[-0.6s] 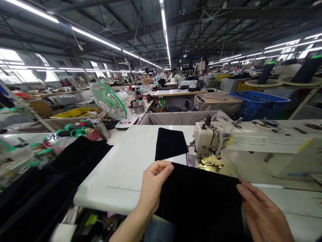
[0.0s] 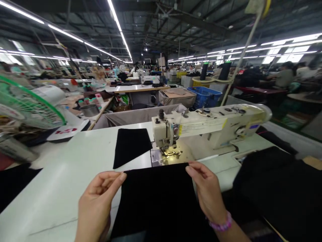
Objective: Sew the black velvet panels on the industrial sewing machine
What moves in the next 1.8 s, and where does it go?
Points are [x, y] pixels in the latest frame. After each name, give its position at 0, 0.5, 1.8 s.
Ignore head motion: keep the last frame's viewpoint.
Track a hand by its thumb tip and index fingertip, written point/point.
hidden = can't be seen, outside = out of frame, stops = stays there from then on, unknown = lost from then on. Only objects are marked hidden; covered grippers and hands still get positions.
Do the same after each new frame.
black velvet panel: [157, 202] [160, 200] [149, 191]
left hand: [127, 175]/[118, 176] [129, 176]/[120, 175] [161, 155]/[157, 152]
right hand: [188, 168]/[188, 166] [190, 166]/[190, 167] [181, 207]/[175, 211]

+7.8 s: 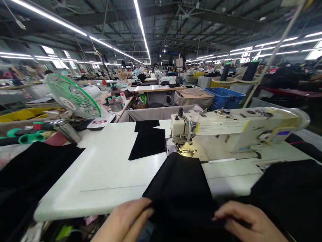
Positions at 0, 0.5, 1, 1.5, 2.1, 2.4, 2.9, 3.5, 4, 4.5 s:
black velvet panel: [180, 192] [179, 179] [178, 176] [175, 179] [175, 181] [176, 180] [167, 176] [165, 186] [165, 175] [163, 165]
left hand: [151, 199]/[154, 201] [165, 159]/[166, 158] [159, 158]/[162, 154] [153, 157]/[154, 157] [152, 155]/[150, 156] [151, 157]/[142, 158] [147, 150]/[135, 153] [173, 156]/[172, 156] [175, 148]/[174, 145] [181, 182]/[186, 181]
right hand: [214, 209]/[211, 211] [197, 166]/[198, 167] [205, 164]/[204, 160] [207, 163]/[209, 159] [207, 164]/[208, 160] [205, 160]/[205, 160] [199, 166]/[203, 165] [197, 206]/[187, 205] [193, 193]/[185, 192] [194, 193]/[183, 188]

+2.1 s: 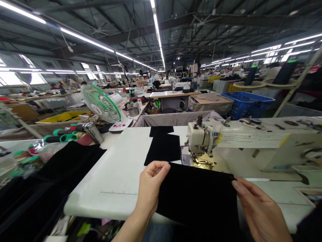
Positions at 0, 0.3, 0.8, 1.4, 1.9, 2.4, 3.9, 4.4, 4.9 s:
black velvet panel: [197, 200] [198, 198] [188, 191] [182, 200] [182, 187] [181, 176] [174, 149] [159, 150] [154, 153]
left hand: [170, 165]/[167, 165] [169, 166]/[159, 166] [165, 159]/[153, 161] [189, 165]/[189, 166] [191, 156]/[191, 154] [200, 198]/[206, 198] [186, 157]/[185, 146] [181, 151]/[179, 148] [193, 179]/[192, 161]
right hand: [233, 182]/[234, 177] [231, 178]/[230, 176] [224, 184]/[228, 183] [221, 232]/[208, 228] [215, 215]/[205, 211] [216, 215]/[203, 206] unknown

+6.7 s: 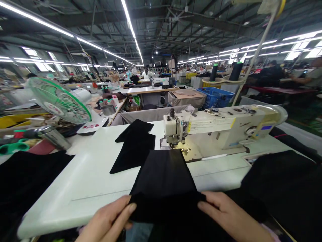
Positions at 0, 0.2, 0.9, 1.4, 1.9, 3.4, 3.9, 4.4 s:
black velvet panel: [166, 188] [164, 182] [167, 178] [176, 179] [172, 177] [143, 175] [158, 188] [159, 178]
left hand: [140, 196]/[138, 206] [147, 164]/[144, 172] [149, 156]/[150, 153] [151, 161]/[149, 161] [145, 159]/[144, 158] unknown
right hand: [197, 201]/[197, 212] [187, 169]/[189, 176] [189, 164]/[190, 160] [204, 162]/[204, 158] [199, 157]/[201, 153] [184, 181]/[185, 174] [189, 204]/[180, 203] [188, 194]/[179, 192]

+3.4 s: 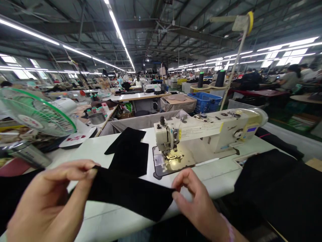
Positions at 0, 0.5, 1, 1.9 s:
black velvet panel: [132, 193] [150, 203] [152, 192] [147, 177]
right hand: [176, 194]/[177, 186] [185, 219]/[174, 219] [183, 206]/[173, 206] [178, 195]/[170, 193]

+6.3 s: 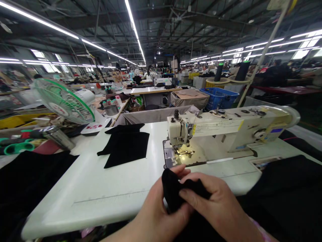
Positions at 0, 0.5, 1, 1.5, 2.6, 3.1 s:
black velvet panel: [182, 198] [170, 134] [174, 193] [169, 180] [170, 190] [173, 191]
right hand: [180, 191]/[178, 193] [249, 109]/[251, 85] [209, 208]/[200, 205] [185, 161]/[185, 161] [199, 175]/[198, 175] [203, 175]/[202, 171]

